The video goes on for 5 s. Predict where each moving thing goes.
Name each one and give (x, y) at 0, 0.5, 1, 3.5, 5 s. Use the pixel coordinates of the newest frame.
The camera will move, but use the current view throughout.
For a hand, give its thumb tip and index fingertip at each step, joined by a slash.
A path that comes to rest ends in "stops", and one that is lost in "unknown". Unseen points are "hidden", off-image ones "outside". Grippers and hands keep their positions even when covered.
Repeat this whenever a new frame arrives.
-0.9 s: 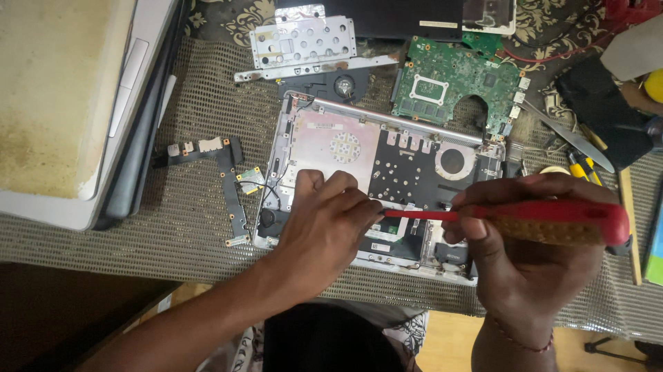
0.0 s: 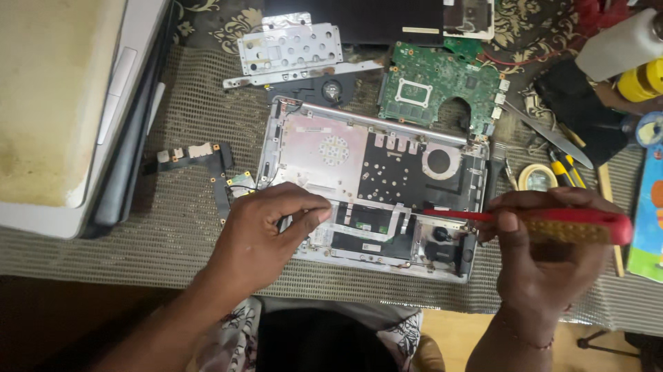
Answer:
red screwdriver with yellow grip: (544, 223) (549, 228) (559, 230) hidden (543, 244)
left hand: (325, 217)/(331, 208) (330, 225)/(338, 213) (340, 229)/(347, 218) (160, 213)/(176, 193) (323, 262)/(324, 240)
right hand: (507, 207)/(556, 201) (511, 212)/(559, 204) (522, 215)/(571, 206) unknown

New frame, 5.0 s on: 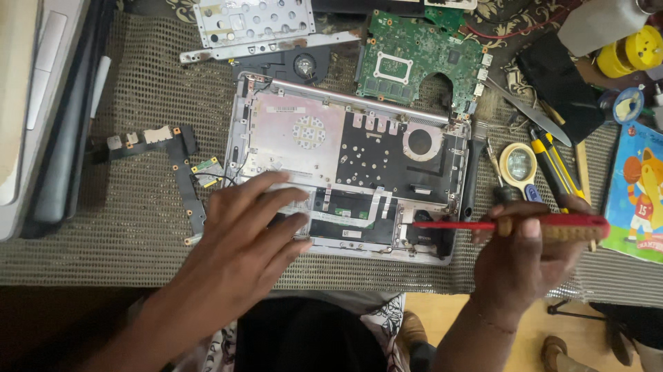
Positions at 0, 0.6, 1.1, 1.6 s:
red screwdriver with yellow grip: (528, 224) (507, 216) stops
left hand: (306, 253)/(306, 230) (289, 210)/(315, 200) (272, 219)/(309, 200) (273, 218)/(310, 209)
right hand: (528, 218)/(564, 202) (519, 210)/(543, 190) stops

